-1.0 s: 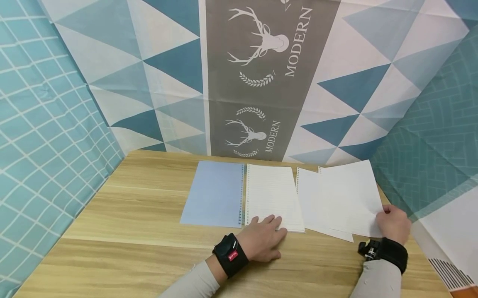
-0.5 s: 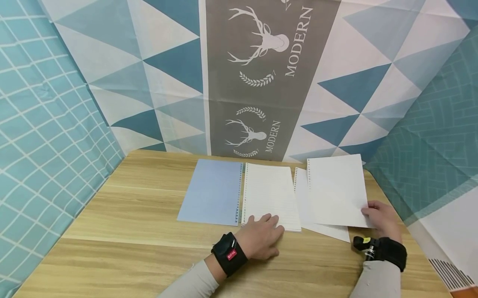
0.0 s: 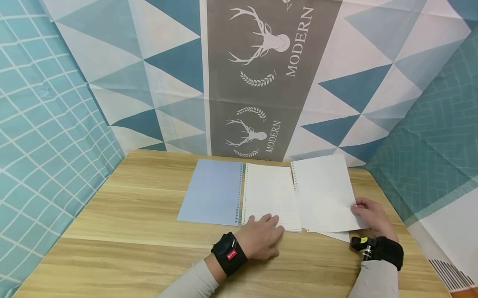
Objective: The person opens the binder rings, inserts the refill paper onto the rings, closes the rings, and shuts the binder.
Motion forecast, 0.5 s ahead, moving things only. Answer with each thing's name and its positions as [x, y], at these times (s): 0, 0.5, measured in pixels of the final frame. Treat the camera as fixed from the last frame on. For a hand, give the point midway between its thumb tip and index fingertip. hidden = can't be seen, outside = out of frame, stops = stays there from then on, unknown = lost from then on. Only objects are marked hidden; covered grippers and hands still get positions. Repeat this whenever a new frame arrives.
white punched refill sheet: [324, 194] [333, 199]

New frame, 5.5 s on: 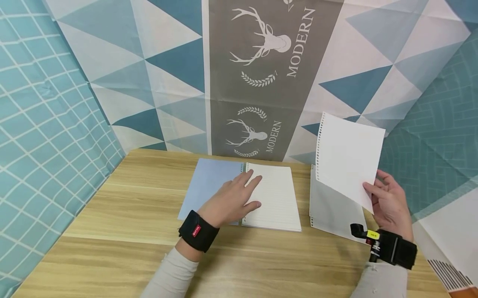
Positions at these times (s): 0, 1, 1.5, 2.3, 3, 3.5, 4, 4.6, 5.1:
white punched refill sheet: hidden [328, 159] [319, 157] [303, 160] [289, 162] [286, 163] [281, 166] [277, 172] [275, 176]
left hand: [256, 191] [243, 180] [240, 177] [231, 171] [231, 171] [238, 174] [248, 180] [254, 184] [255, 187]

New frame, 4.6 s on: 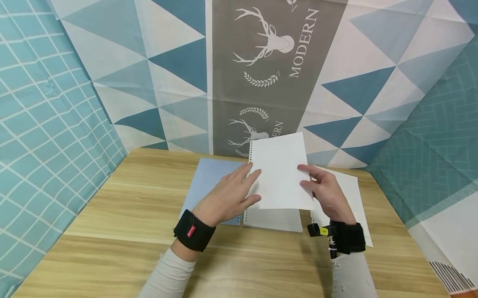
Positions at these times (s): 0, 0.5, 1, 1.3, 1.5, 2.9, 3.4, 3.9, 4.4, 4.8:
white punched refill sheet: [279, 172] [277, 176] [276, 178] [275, 180] [274, 181] [272, 182] [271, 183] [272, 184] stops
right hand: [298, 175] [295, 177] [293, 179] [291, 180] [291, 180] [287, 181] stops

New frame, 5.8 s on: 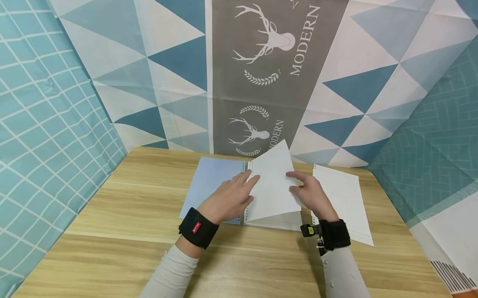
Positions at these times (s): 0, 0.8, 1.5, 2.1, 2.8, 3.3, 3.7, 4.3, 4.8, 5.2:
white punched refill sheet: [272, 185] [272, 185] [272, 185] [273, 186] [273, 189] [273, 191] stops
left hand: [251, 188] [252, 194] [253, 195] [254, 197] [254, 198] [255, 199] [253, 203] [250, 214] [247, 215] [246, 216]
right hand: [286, 181] [287, 181] [287, 181] [288, 181] [289, 185] [288, 187] [288, 191] [289, 192] [285, 194] [272, 202]

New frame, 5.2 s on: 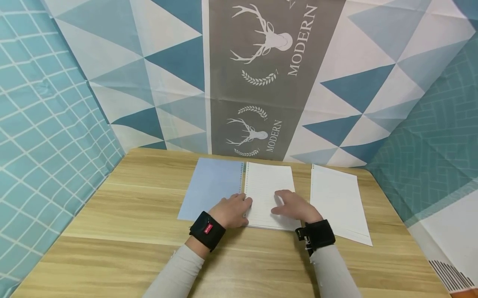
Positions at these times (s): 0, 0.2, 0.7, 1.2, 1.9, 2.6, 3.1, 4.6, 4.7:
left hand: [244, 217] [243, 217] [244, 214] [244, 216] [243, 216] [242, 218] [242, 218] [256, 208] [261, 207]
right hand: [270, 203] [265, 209] [249, 214] [249, 214] unknown

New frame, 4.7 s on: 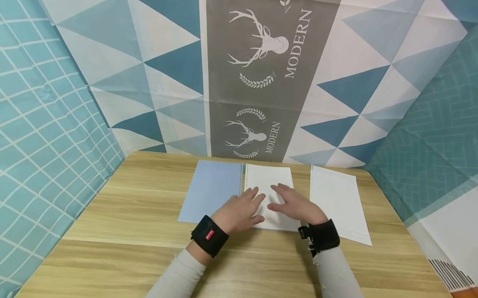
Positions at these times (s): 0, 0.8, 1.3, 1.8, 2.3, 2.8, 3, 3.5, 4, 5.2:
left hand: [260, 208] [278, 229] [277, 244] [277, 249] [277, 250] [277, 249] [277, 250] [278, 250] [278, 249] [285, 249]
right hand: [267, 197] [313, 190] [352, 208] [355, 216] [356, 217] [361, 219] [363, 218] [362, 218] [366, 215] [361, 209]

